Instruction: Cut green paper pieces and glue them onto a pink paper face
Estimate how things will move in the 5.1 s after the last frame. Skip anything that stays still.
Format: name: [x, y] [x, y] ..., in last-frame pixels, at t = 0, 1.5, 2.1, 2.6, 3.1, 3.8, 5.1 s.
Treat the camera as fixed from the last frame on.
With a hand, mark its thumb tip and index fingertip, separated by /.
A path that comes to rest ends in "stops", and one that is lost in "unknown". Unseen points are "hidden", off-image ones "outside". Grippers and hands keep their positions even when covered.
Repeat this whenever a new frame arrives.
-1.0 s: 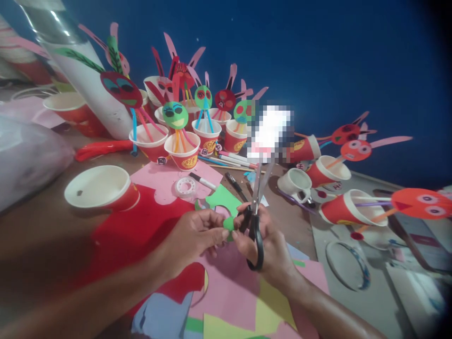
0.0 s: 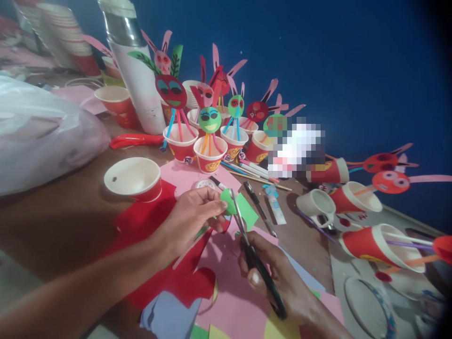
small green paper strip: [228, 201] [228, 206] [228, 208] [229, 208] [230, 207] [230, 207] [235, 222]
left hand: [230, 204]/[221, 207] [232, 208]/[223, 212] [227, 206]/[220, 210] [227, 207]/[221, 210] [228, 209]/[222, 213] [228, 210]/[222, 215] [233, 220]/[227, 226]
right hand: [243, 274]/[242, 260] [242, 271]/[237, 258] [243, 272]/[235, 258] [247, 273]/[234, 258] [245, 275]/[236, 262] [245, 272]/[234, 263] [246, 280]/[241, 272]

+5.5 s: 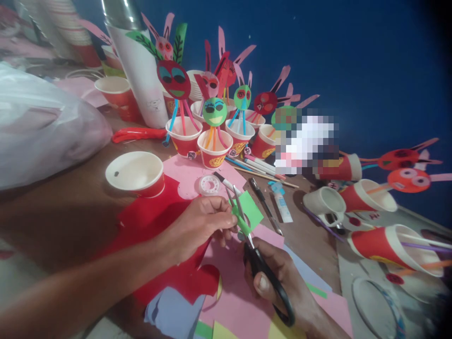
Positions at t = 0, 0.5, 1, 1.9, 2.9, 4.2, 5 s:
black-handled scissors: [253, 250] [253, 250] [253, 249] [279, 227] [268, 237] [257, 246] [255, 249]
small green paper strip: [241, 221] [241, 219] [239, 217] [248, 245] [241, 237] [234, 221] [233, 228]
left hand: [239, 219]/[232, 223] [241, 218]/[234, 225] [241, 217]/[234, 225] [245, 242]/[238, 242] [247, 226]/[242, 234] [237, 214]/[234, 213] [236, 220]/[232, 221]
right hand: [253, 279]/[249, 273] [253, 280]/[248, 273] [252, 275]/[247, 269] [266, 251]/[263, 228] [257, 258]/[252, 235] [251, 270]/[246, 252] [252, 274]/[245, 258]

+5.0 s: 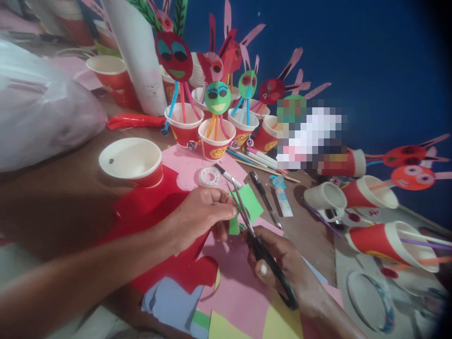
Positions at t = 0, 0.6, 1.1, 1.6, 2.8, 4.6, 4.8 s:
black-handled scissors: [256, 242] [256, 242] [259, 242] [260, 243] [293, 221] [298, 234] [323, 267]
small green paper strip: [234, 220] [233, 221] [235, 217] [229, 216] [240, 203] [238, 206] [242, 207]
left hand: [237, 212]/[233, 213] [239, 211]/[233, 215] [241, 215]/[232, 218] [236, 216]/[231, 216] [241, 211]/[234, 214] [236, 203]/[244, 210] [238, 207]/[250, 210]
right hand: [253, 267]/[245, 250] [252, 270]/[243, 248] [254, 268]/[247, 247] [252, 274]/[246, 249] [286, 239]/[283, 213] [311, 240]/[314, 239] [284, 231]/[278, 228]

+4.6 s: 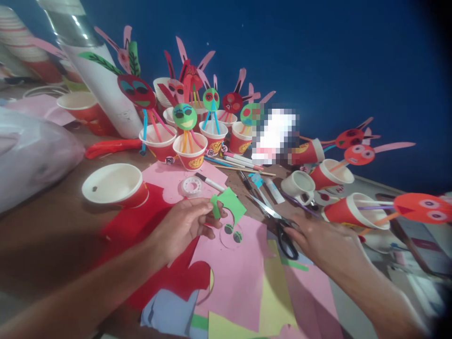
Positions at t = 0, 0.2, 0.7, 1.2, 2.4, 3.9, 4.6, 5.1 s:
small green paper strip: [215, 208] [219, 208] [228, 212] hidden hidden hidden hidden hidden
larger green paper piece: [232, 203] [232, 203] [232, 203] [227, 201] [239, 203] [220, 195] [221, 199] [219, 199]
left hand: [214, 206]/[220, 211] [216, 209]/[226, 210] [222, 215]/[231, 216] [226, 223]/[235, 222] [232, 215]/[234, 219] [231, 203]/[227, 212] [230, 206]/[227, 213] [231, 209]/[230, 213]
right hand: [288, 226]/[291, 224] [257, 222]/[255, 220] [229, 216]/[232, 220] [246, 205]/[243, 209] [253, 209]/[255, 194] [237, 213]/[236, 224] [232, 218]/[237, 227] [232, 218]/[235, 227]

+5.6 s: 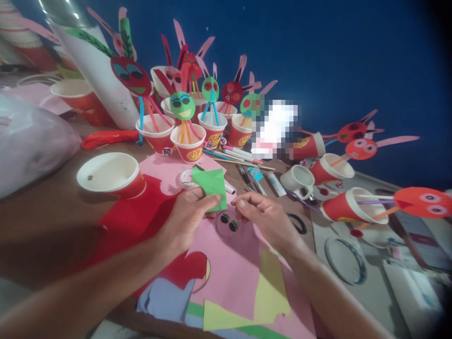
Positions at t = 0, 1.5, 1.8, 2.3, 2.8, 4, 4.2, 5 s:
right hand: [237, 201]/[233, 207] [231, 203]/[228, 214] [226, 209]/[227, 218] [225, 210]/[228, 218] [226, 211]/[230, 219] [225, 212]/[228, 221] stops

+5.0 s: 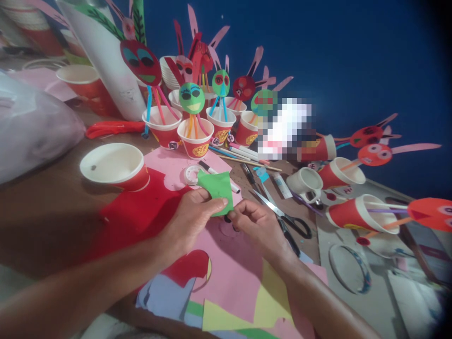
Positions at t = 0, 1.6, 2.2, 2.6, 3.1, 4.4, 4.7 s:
black-handled scissors: [281, 215] [271, 218] [237, 225] stops
larger green paper piece: [218, 191] [209, 182] [211, 183] stops
left hand: [228, 201]/[229, 204] [222, 188]/[219, 191] stops
right hand: [230, 214]/[235, 223] [284, 243]/[264, 211] [243, 255]/[230, 222] [242, 253]/[230, 222] [240, 255]/[230, 222] [240, 254]/[236, 228] [241, 252]/[237, 230]

